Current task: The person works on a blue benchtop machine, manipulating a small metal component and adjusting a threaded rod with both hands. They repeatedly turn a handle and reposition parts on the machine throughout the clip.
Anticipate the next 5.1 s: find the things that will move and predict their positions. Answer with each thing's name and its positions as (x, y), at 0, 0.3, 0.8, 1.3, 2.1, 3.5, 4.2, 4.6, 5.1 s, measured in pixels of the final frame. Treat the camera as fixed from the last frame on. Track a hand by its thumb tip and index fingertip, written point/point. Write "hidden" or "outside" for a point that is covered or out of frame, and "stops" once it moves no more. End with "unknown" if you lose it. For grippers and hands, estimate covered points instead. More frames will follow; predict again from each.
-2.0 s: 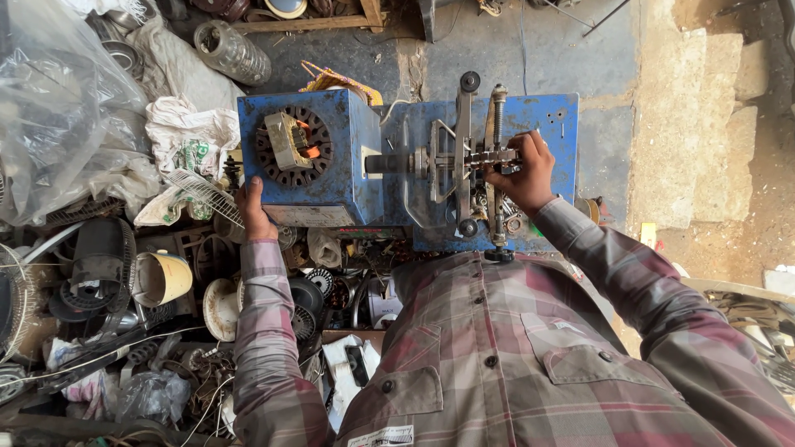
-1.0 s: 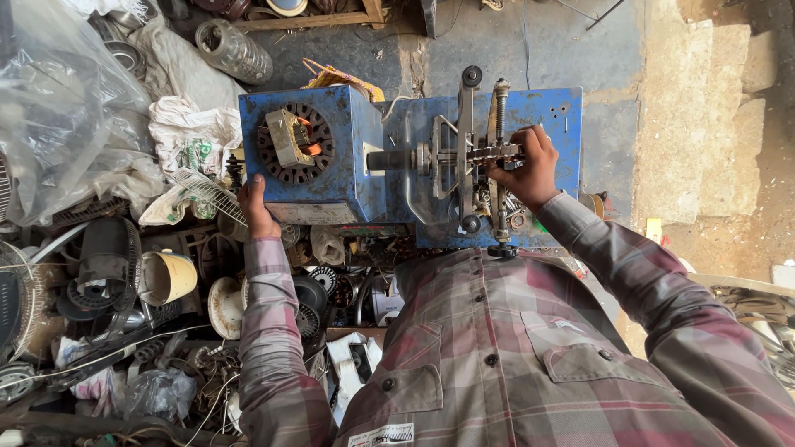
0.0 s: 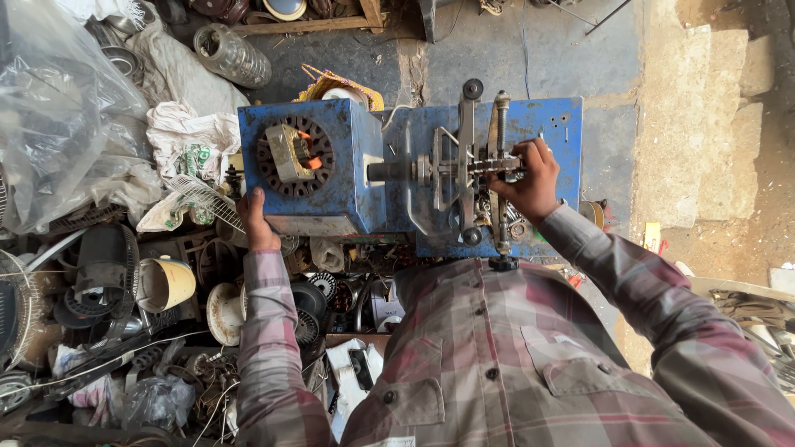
round slotted stator with copper windings: (496, 165) (497, 175) (506, 196) (498, 178) (497, 163) (498, 163) (497, 164) (497, 164) (507, 161)
left hand: (258, 191)/(261, 191) (252, 211)/(244, 200) (240, 248)/(238, 232) (255, 204)/(249, 193) (262, 181)/(266, 188) (263, 181)/(269, 186) (263, 181)/(269, 191) (263, 181)/(269, 188) (264, 176)/(270, 184)
right hand: (487, 176)/(515, 152) (487, 186)/(519, 164) (487, 210)/(526, 188) (488, 185)/(518, 165) (488, 175)/(516, 150) (487, 172)/(516, 150) (488, 172)/(516, 151) (488, 172)/(516, 151) (489, 170)/(526, 151)

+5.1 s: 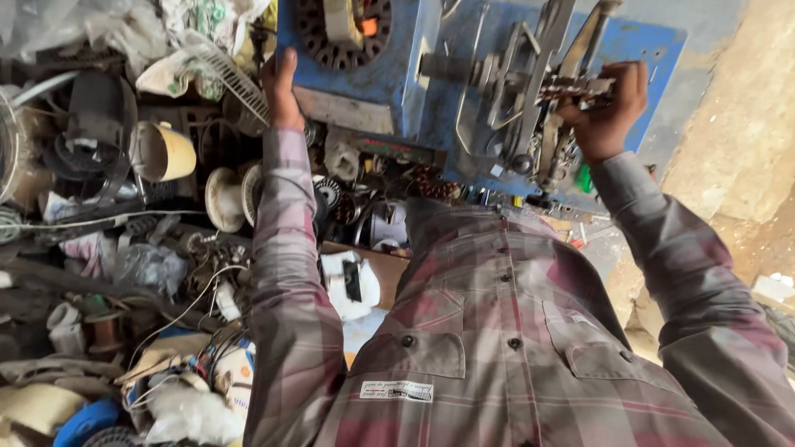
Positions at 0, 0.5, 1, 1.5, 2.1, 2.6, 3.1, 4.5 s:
round slotted stator with copper windings: (578, 88) (570, 88) (563, 76) stops
left hand: (291, 39)/(296, 53) (290, 44)/(290, 38) (293, 31)/(299, 30) (295, 37)/(300, 33) (297, 37)/(299, 31) (295, 38)/(299, 43) (296, 32)/(303, 40) (290, 44)/(292, 53)
right hand: (554, 93)/(603, 80) (555, 100)/(600, 75) (555, 86)/(590, 65) stops

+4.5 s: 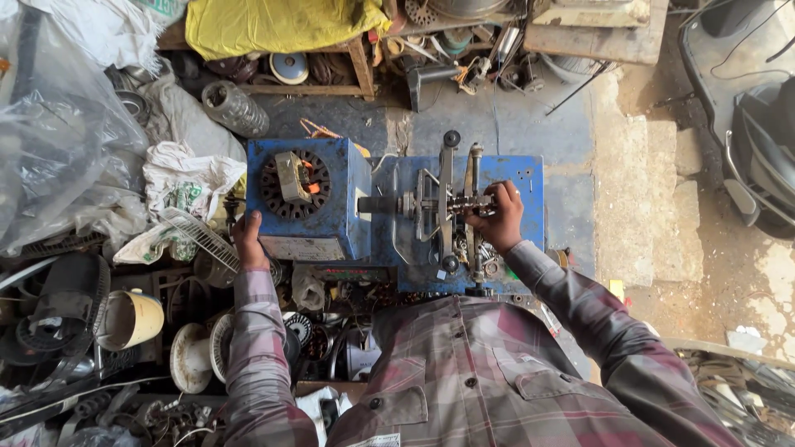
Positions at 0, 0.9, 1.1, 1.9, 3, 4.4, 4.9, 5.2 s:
round slotted stator with copper windings: (472, 202) (477, 202) (476, 201) (501, 206) (508, 211) (497, 212) stops
left hand: (256, 211)/(258, 217) (263, 209)/(264, 211) (262, 208)/(266, 210) (341, 218)/(338, 215) (483, 229)/(479, 231) (498, 184)/(486, 180) (489, 199)/(475, 203) (489, 236)/(486, 224)
right hand: (464, 212)/(487, 193) (472, 209)/(493, 193) (470, 207)/(490, 192) (476, 217)/(505, 185) (505, 232)/(505, 219) (513, 228)/(510, 218) (521, 205)/(504, 204) (514, 206)/(503, 203)

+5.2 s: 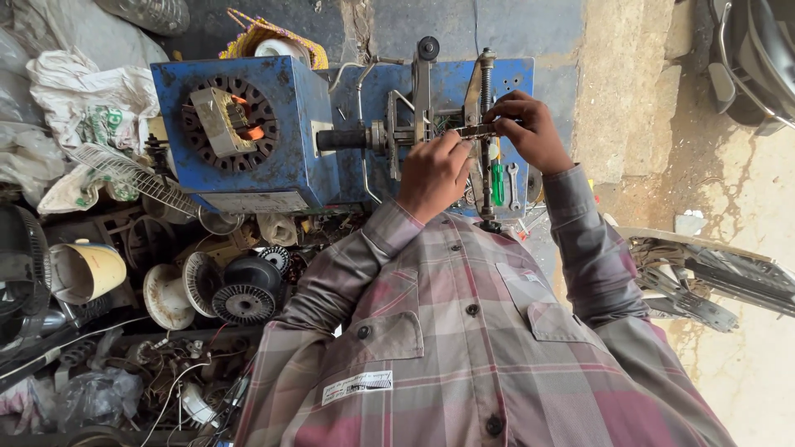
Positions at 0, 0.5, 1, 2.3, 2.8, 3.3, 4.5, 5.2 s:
round slotted stator with copper windings: (484, 130) (492, 128) (489, 125) (484, 124) (466, 129) (461, 128) (467, 125) (458, 123)
left hand: (472, 162)/(469, 148) (465, 146)/(460, 148) (486, 106)/(468, 100) (467, 36)/(464, 40) unknown
right hand: (500, 122)/(488, 118) (475, 156)/(480, 152) (486, 136)/(485, 139) (476, 117)/(488, 104) (474, 130)/(459, 118) (463, 132)/(453, 121) (461, 78)/(464, 81) (442, 86)/(446, 80)

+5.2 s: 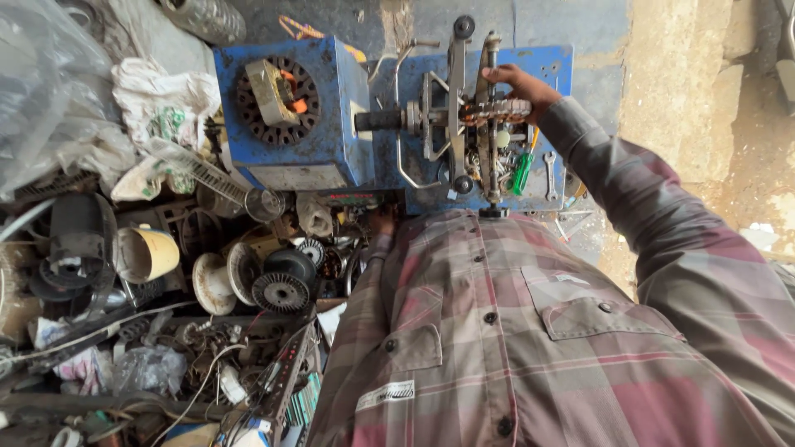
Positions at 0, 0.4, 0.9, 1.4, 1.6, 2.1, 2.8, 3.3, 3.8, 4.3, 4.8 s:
round slotted stator with copper windings: (496, 110) (493, 113) (490, 114) (492, 118) (496, 131) (507, 152) (493, 136) (489, 114) stops
left hand: (396, 184)/(395, 191) (382, 192)/(377, 193) (222, 144)/(217, 139) (233, 142)/(225, 141) (229, 156)/(230, 148) (215, 223)/(211, 201) (230, 161)/(227, 150) (231, 134)/(235, 140) (234, 133)/(237, 147) (232, 135)/(236, 153) (233, 130)/(234, 157)
right hand: (480, 71)/(484, 69) (481, 70)/(482, 70) (478, 70)/(482, 70) (481, 74)/(483, 73) (485, 87)/(491, 80) (493, 112)/(496, 93) (484, 91)/(488, 83) (483, 70)/(480, 72) stops

